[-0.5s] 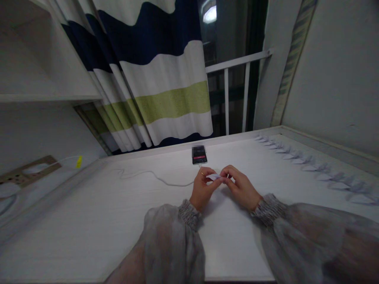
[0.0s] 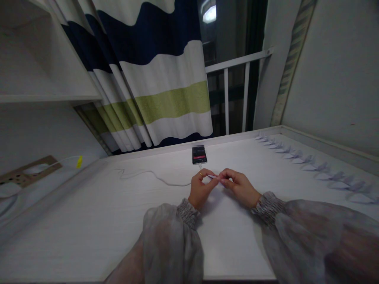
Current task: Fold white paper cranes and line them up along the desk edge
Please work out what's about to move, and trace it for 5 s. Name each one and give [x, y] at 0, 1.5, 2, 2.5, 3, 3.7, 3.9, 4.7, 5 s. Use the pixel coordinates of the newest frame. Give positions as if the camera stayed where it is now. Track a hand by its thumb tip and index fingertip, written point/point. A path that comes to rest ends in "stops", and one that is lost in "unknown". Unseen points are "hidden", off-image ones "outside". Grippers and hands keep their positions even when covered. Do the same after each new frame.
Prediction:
white folded paper crane: [216, 177] [215, 178] [219, 173] [220, 176] [220, 177] [220, 179] [220, 178] [222, 183] [222, 185]
left hand: [219, 178]/[217, 179] [210, 169]/[214, 175] [221, 177]/[211, 170] [222, 176]/[218, 176] [220, 175]/[216, 173] [218, 177]/[209, 175] [221, 177]/[209, 174] [224, 179]/[213, 172] [224, 180]/[215, 174]
right hand: [220, 179]/[220, 182] [218, 180]/[219, 181] [220, 175]/[222, 176] stops

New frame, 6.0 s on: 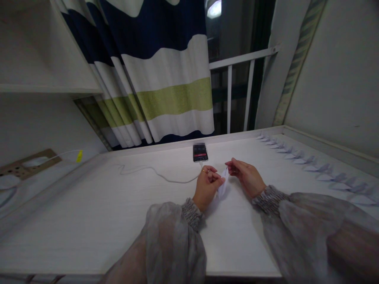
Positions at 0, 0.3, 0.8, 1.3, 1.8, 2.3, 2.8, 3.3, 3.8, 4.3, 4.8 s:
left hand: [226, 179]/[216, 172] [228, 179]/[216, 173] [225, 177]/[211, 171] [221, 175]/[207, 170] [220, 175]/[211, 172] [220, 177]/[220, 173] [221, 180]/[221, 173] [221, 180]/[219, 173] stops
right hand: [230, 160]/[227, 166] [224, 168]/[225, 174] [220, 173]/[223, 176] [220, 176]/[222, 176] [222, 174]/[223, 170] [225, 180]/[221, 173] [225, 177]/[224, 176] [225, 177]/[221, 176] [226, 179]/[222, 178] [225, 180]/[224, 179] [223, 175]/[224, 176]

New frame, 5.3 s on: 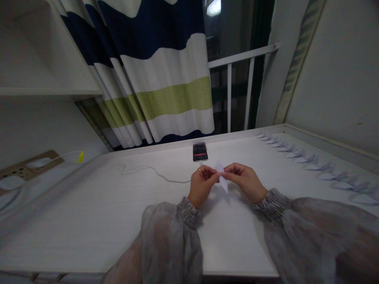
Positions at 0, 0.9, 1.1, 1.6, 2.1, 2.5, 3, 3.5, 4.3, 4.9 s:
white folded paper crane: [222, 178] [223, 183] [222, 183] [223, 184] [224, 187] [225, 187] [226, 188] [224, 185] [217, 176] [219, 173]
left hand: [221, 174]/[215, 173] [223, 175]/[213, 170] [225, 175]/[220, 176] [224, 178]/[218, 181] [222, 174]/[220, 181] [216, 169]/[219, 177] [226, 179]/[220, 183] [222, 176]/[219, 180] [219, 172]/[217, 178] [219, 170]/[218, 174]
right hand: [221, 174]/[226, 174] [221, 178]/[229, 170] [221, 179]/[226, 171] [220, 184]/[221, 185] [220, 187]/[226, 189] [220, 188]/[225, 189] [219, 185]/[223, 188] [219, 182]/[222, 187] [220, 178]/[223, 186] [220, 176]/[219, 178]

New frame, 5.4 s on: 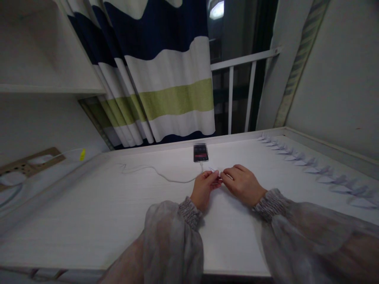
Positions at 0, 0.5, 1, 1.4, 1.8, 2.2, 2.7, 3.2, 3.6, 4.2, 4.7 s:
white folded paper crane: [219, 174] [219, 181] [220, 182] [223, 181] [223, 180] [222, 180] [223, 179] [223, 179] [222, 174] [220, 170] [222, 169]
left hand: [219, 171]/[219, 176] [219, 173]/[218, 174] [219, 177]/[211, 173] [221, 177]/[218, 175] [223, 182]/[220, 175] [224, 181]/[219, 176] [222, 181]/[219, 178] [223, 182]/[219, 177] [223, 181]/[220, 178] [221, 177]/[218, 177] [223, 177]/[217, 173]

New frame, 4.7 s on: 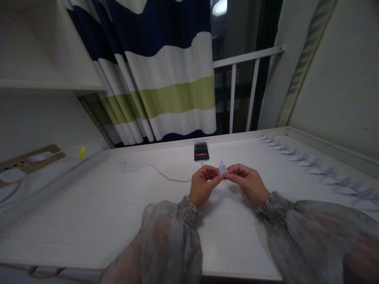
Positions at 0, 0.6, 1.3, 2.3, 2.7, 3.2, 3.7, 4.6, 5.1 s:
white folded paper crane: [223, 169] [224, 170] [220, 174] [220, 176] [219, 176] [219, 178] [219, 179] [219, 173] [220, 172]
left hand: [225, 177]/[218, 173] [226, 178]/[216, 173] [226, 178]/[220, 172] [228, 179]/[224, 180] [225, 176]/[222, 181] [222, 173]/[220, 179] [220, 172]/[218, 178] [219, 173]/[217, 175] [225, 176]/[221, 177]
right hand: [225, 175]/[228, 175] [225, 175]/[230, 176] [222, 180]/[225, 177] [222, 184]/[226, 181] [220, 186]/[225, 181] [220, 180]/[223, 182] [218, 183]/[221, 185] [220, 178]/[223, 183] [222, 176]/[227, 182]

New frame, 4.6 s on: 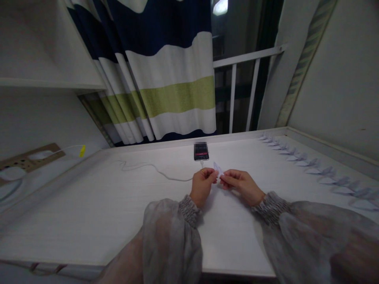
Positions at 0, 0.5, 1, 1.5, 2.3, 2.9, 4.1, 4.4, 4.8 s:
left hand: [219, 172]/[217, 174] [224, 175]/[220, 176] [220, 173]/[217, 175] [225, 175]/[223, 176] [224, 177]/[223, 169] [223, 177]/[222, 171] [224, 177]/[219, 175] stops
right hand: [219, 176]/[223, 182] [221, 175]/[226, 181] [222, 174]/[222, 176] [225, 172]/[223, 173] [224, 172]/[221, 172] [224, 173]/[224, 175] [222, 179]/[222, 179] stops

